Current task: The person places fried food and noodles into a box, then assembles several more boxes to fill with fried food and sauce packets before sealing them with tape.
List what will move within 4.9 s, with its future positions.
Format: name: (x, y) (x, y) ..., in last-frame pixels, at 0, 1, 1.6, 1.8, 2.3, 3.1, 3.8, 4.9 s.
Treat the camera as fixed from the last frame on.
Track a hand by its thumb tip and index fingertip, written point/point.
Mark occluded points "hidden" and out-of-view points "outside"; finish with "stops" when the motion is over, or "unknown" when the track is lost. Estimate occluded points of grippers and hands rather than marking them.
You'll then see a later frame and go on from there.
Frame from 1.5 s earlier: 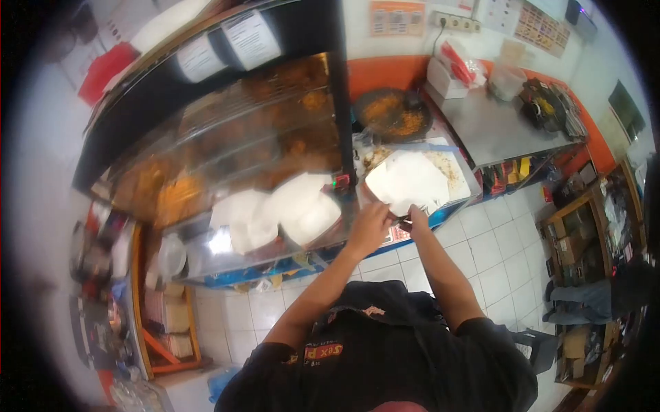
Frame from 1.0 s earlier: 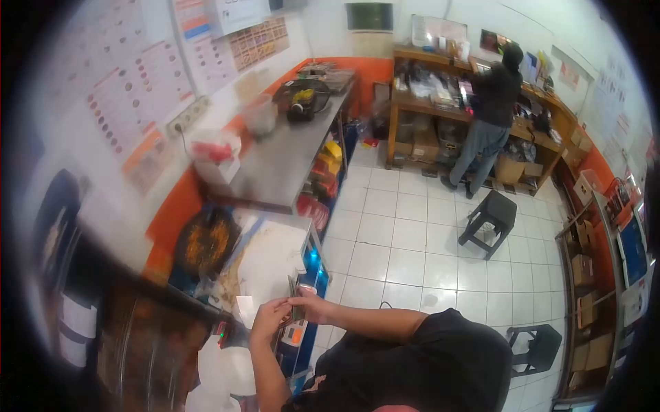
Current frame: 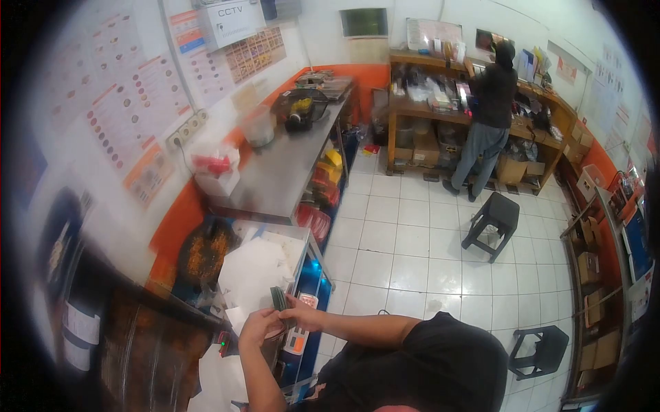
red and white paper food box: (255, 280) (269, 323) (262, 346) (242, 341) (278, 354) (254, 356) (248, 371) (230, 380)
left hand: (277, 312)/(280, 312) (289, 367)/(290, 359) (277, 372)/(275, 361) (247, 387)/(251, 373) (270, 359)/(266, 350) (232, 339)/(230, 337) (219, 373)/(209, 363) outside
right hand: (280, 314)/(275, 298) (278, 340)/(272, 329) (288, 359)/(282, 352) (290, 324)/(283, 313) (300, 358)/(269, 351) (257, 343)/(260, 339) (248, 364)/(229, 342) (282, 315)/(283, 312)

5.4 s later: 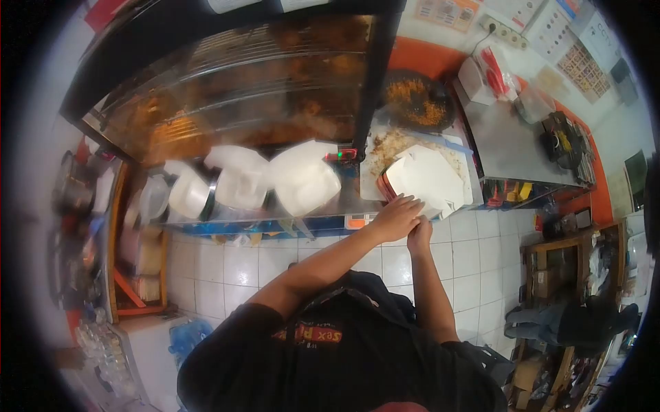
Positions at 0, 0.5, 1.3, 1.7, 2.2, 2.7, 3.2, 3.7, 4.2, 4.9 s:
red and white paper food box: (306, 179) (306, 179) (306, 179) (306, 179) (306, 179) (306, 179) (306, 179) (306, 179) (306, 179) (293, 177)
red and white paper food box: (425, 180) (433, 183) (396, 206) (356, 227) (356, 191) (376, 234) (365, 203) (349, 177) (391, 214) (360, 176)
left hand: (417, 220)/(421, 211) (424, 231)/(420, 232) (350, 250)/(358, 250) (349, 258)/(355, 256) (319, 239)/(333, 221) (354, 244)/(359, 229) (322, 174)/(331, 160) (348, 172)/(348, 179) (346, 185)/(350, 173) (289, 218)/(287, 212)
right hand: (421, 213)/(412, 213) (433, 233)/(429, 215) (382, 241)/(385, 219) (357, 253)/(353, 243) (414, 228)/(404, 212) (383, 257)/(367, 230) (351, 238)/(369, 228) (356, 190)/(370, 195) (409, 170)/(399, 164) (378, 203)/(391, 187)

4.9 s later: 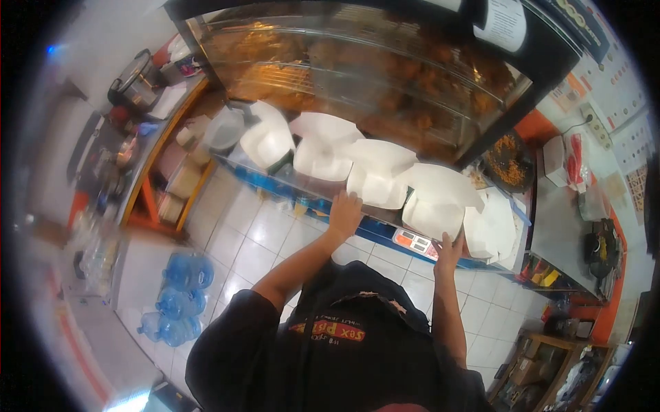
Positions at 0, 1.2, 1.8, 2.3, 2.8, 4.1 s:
red and white paper food box: (378, 174) (358, 169) stops
red and white paper food box: (438, 202) (419, 191) stops
red and white paper food box: (491, 225) (491, 225) (496, 227) (528, 235) (537, 262) (558, 221)
left hand: (359, 210)/(359, 204) (272, 155)/(268, 147) (487, 262)/(488, 253) (517, 272)/(516, 271) (531, 256)/(532, 254) (549, 214)/(551, 204)
right hand: (445, 234)/(460, 224) (429, 225)/(429, 225) (476, 255)/(472, 252) (517, 278)/(512, 259) (556, 266)/(556, 260) (563, 249)/(571, 228)

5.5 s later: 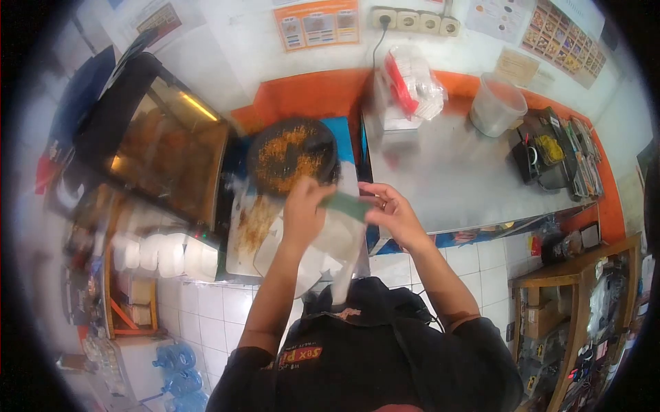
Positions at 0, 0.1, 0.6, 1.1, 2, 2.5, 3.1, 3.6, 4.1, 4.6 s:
red and white paper food box: (335, 227) (343, 213) (417, 190) (418, 159) stops
red and white paper food box: (289, 260) (289, 260) (308, 237) (307, 238) (303, 238) (301, 236) (341, 223) (324, 232) (372, 207) (373, 213)
left hand: (318, 202)/(325, 187) (313, 198)/(315, 185) (318, 270)/(308, 253) (297, 284)/(302, 280) (301, 284)/(306, 283) (297, 279)/(291, 277) (306, 277)/(312, 267) (308, 265)/(312, 254) (281, 228)/(265, 213) (315, 218)/(322, 204)
right hand: (367, 216)/(367, 189) (394, 198)/(385, 184) (423, 206)/(422, 203) (414, 203)/(417, 200) (383, 229)/(383, 225) (369, 237)/(367, 234) (327, 257)/(328, 240) (331, 268)/(324, 260) (385, 243)/(403, 213) (346, 266)/(347, 250)

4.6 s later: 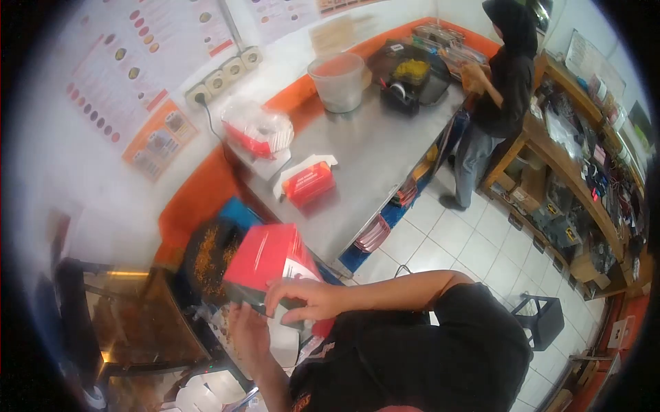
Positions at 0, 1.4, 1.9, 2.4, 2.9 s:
red and white paper food box: (307, 181) (305, 184) (336, 163) (312, 154) (312, 154)
red and white paper food box: (273, 270) (288, 260) (275, 214) (280, 191) (280, 191)
red and white paper food box: (280, 342) (280, 342) (280, 342) (238, 319) outside
left hand: (244, 303)/(243, 288) (250, 266)/(252, 266) (269, 247)/(268, 248) (308, 348)/(284, 344) outside
right hand: (286, 322)/(274, 312) (306, 179)/(309, 165) (356, 186)/(357, 183) (330, 215)/(325, 206) (272, 253)/(270, 248)

